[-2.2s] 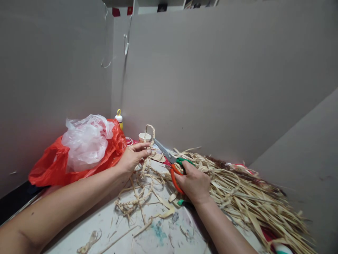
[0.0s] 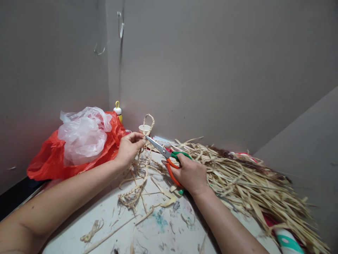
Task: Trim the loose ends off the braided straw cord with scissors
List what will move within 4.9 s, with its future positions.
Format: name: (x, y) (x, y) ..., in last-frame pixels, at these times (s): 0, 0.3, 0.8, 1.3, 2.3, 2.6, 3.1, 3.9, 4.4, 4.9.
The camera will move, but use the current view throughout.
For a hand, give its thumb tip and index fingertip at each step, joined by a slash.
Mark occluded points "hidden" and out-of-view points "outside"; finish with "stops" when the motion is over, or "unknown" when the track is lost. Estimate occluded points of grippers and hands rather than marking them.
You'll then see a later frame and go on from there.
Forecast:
scissors with orange and green handles: (167, 154) (167, 154) (167, 152) (165, 154) (176, 149) (196, 138) (204, 134) (207, 131) (210, 131) (204, 132)
braided straw cord: (141, 159) (141, 159) (140, 159) (140, 159) (142, 160) (149, 165) (159, 176) (160, 174) (160, 179) (151, 170)
left hand: (148, 141)/(146, 139) (147, 142)/(145, 140) (147, 143)/(145, 142) (147, 143)/(144, 142) (149, 141)/(148, 138) (159, 149)/(159, 149) (169, 163)/(168, 162) (170, 163)/(169, 166) (171, 170)/(177, 170) (162, 154)/(163, 149)
right hand: (165, 162)/(177, 161) (165, 161)/(176, 158) (165, 161)/(177, 160) (163, 162)/(176, 161) (168, 156)/(173, 158) (174, 148)/(177, 149) (178, 146)/(185, 144) (181, 146)/(186, 141) (184, 145)/(189, 141) (184, 142)/(187, 143)

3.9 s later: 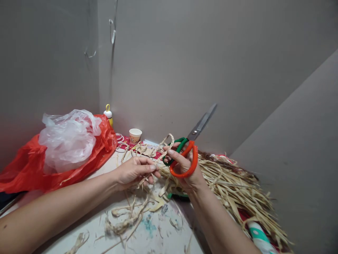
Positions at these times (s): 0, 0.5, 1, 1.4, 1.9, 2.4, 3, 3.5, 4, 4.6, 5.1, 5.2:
scissors with orange and green handles: (192, 137) (194, 137) (189, 137) (157, 154) (155, 158) (155, 158) (154, 160) (157, 158) (155, 160) stops
braided straw cord: (149, 179) (149, 183) (141, 174) (129, 165) (128, 168) (127, 169) (125, 171) (123, 168) (124, 167) (127, 168) stops
left hand: (159, 168)/(158, 170) (160, 174)/(165, 174) (151, 159)/(153, 153) (132, 148)/(136, 143) (129, 152)/(134, 146) (130, 153)/(134, 146) (129, 152)/(134, 146) (128, 147)/(130, 147) (131, 145)/(131, 145) (133, 148)/(134, 144) (135, 151)/(135, 147) (135, 151)/(135, 147)
right hand: (168, 150)/(173, 146) (171, 150)/(176, 146) (172, 146)/(174, 147) (156, 162)/(163, 162) (156, 166)/(165, 163) (157, 167)/(165, 163) (155, 168)/(164, 167) (157, 166)/(165, 164) (155, 168)/(163, 166) stops

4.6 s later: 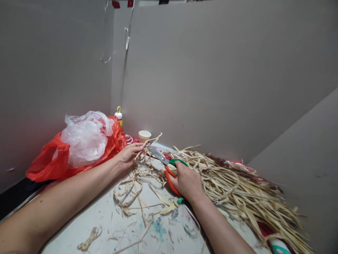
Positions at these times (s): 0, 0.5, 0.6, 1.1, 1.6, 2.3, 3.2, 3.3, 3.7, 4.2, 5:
scissors with orange and green handles: (165, 162) (164, 163) (164, 163) (163, 164) (168, 160) (195, 147) (185, 149) (179, 155) (168, 159) stops
braided straw cord: (137, 169) (138, 171) (138, 170) (138, 170) (139, 170) (154, 176) (145, 171) (142, 168) (139, 166) stops
left hand: (144, 149)/(144, 145) (145, 152)/(145, 148) (145, 153)/(145, 148) (145, 153)/(144, 149) (146, 154)/(145, 149) (164, 168)/(168, 162) (158, 156)/(156, 156) (154, 151)/(152, 150) (150, 147)/(147, 145) stops
right hand: (164, 170)/(173, 167) (164, 171)/(174, 168) (164, 171)/(174, 168) (163, 172)/(174, 172) (166, 168)/(173, 166) (171, 156)/(177, 155) (174, 157)/(174, 160) (169, 162)/(174, 164) (167, 169)/(173, 165) stops

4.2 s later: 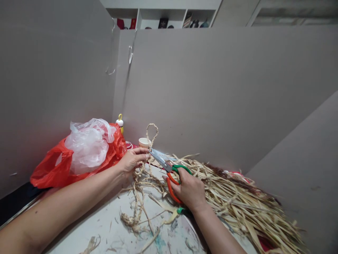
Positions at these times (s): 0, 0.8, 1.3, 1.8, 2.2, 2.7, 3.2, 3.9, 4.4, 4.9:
scissors with orange and green handles: (167, 167) (170, 167) (186, 156) (205, 155) (193, 157) (170, 167) (167, 171) (166, 173) (165, 173) (180, 164)
braided straw cord: (139, 174) (140, 173) (149, 186) (152, 186) (143, 181) (140, 184) (141, 184) (141, 188) (140, 188) (140, 183)
left hand: (150, 157)/(149, 152) (150, 156)/(149, 152) (164, 173)/(165, 170) (165, 176)/(164, 175) (156, 163)/(154, 163) (149, 161)/(147, 161) (149, 162)/(148, 160) (147, 164)/(147, 161) (147, 164)/(146, 162) (148, 163)/(150, 159)
right hand: (166, 177)/(175, 173) (167, 176)/(175, 175) (167, 165)/(172, 164) (184, 159)/(191, 161) (181, 160)/(181, 166) (168, 177)/(174, 173) (168, 180)/(174, 174) (167, 182)/(175, 179) (167, 181)/(176, 182) (174, 171)/(180, 175)

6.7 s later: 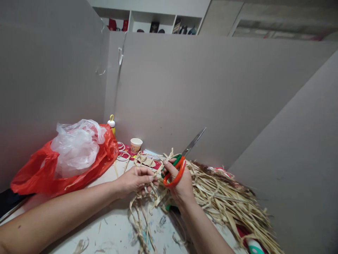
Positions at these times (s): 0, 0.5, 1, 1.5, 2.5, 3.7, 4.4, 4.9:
scissors with orange and green handles: (184, 154) (163, 161) (157, 167) (156, 168) (157, 169) (167, 162) (177, 154) (181, 153)
braided straw cord: (144, 190) (129, 178) (126, 178) (126, 179) (126, 180) (127, 181) (133, 186) (136, 184)
left hand: (155, 177)/(155, 180) (140, 158)/(140, 157) (136, 156)/(138, 154) (136, 159)/(138, 155) (137, 161)/(139, 156) (139, 161)/(140, 157) (152, 174)/(152, 172) (150, 172)/(151, 172)
right hand: (164, 160)/(169, 161) (159, 170)/(165, 170) (159, 175)/(164, 169) (158, 176)/(163, 170) (158, 177)/(163, 170) (161, 169)/(166, 173) (159, 163)/(164, 163) (162, 163)/(167, 161)

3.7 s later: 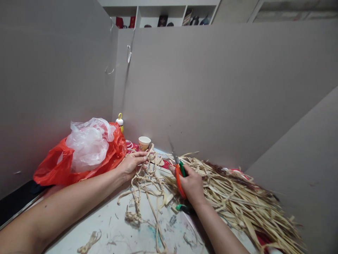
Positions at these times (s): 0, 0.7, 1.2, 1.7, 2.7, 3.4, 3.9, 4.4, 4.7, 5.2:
scissors with orange and green handles: (177, 161) (189, 152) (193, 152) (188, 152) (173, 166) (169, 169) stops
braided straw cord: (137, 178) (143, 184) (146, 181) (148, 185) (146, 181) (145, 180) (145, 181) (145, 181) stops
left hand: (149, 159)/(149, 154) (162, 172)/(162, 170) (160, 170)/(161, 170) (162, 181)/(164, 176) (150, 162)/(151, 157) (150, 162)/(150, 157) (151, 163)/(151, 158) (150, 162)/(150, 157) (150, 161)/(149, 158) (151, 158)/(148, 157)
right hand: (171, 168)/(176, 172) (170, 161)/(175, 161) (173, 161)/(178, 160) (169, 164)/(173, 162) (175, 175)/(179, 172) (169, 178)/(174, 172) (170, 177)/(176, 172) (170, 177)/(177, 175) (171, 176)/(178, 175) (170, 177)/(174, 171)

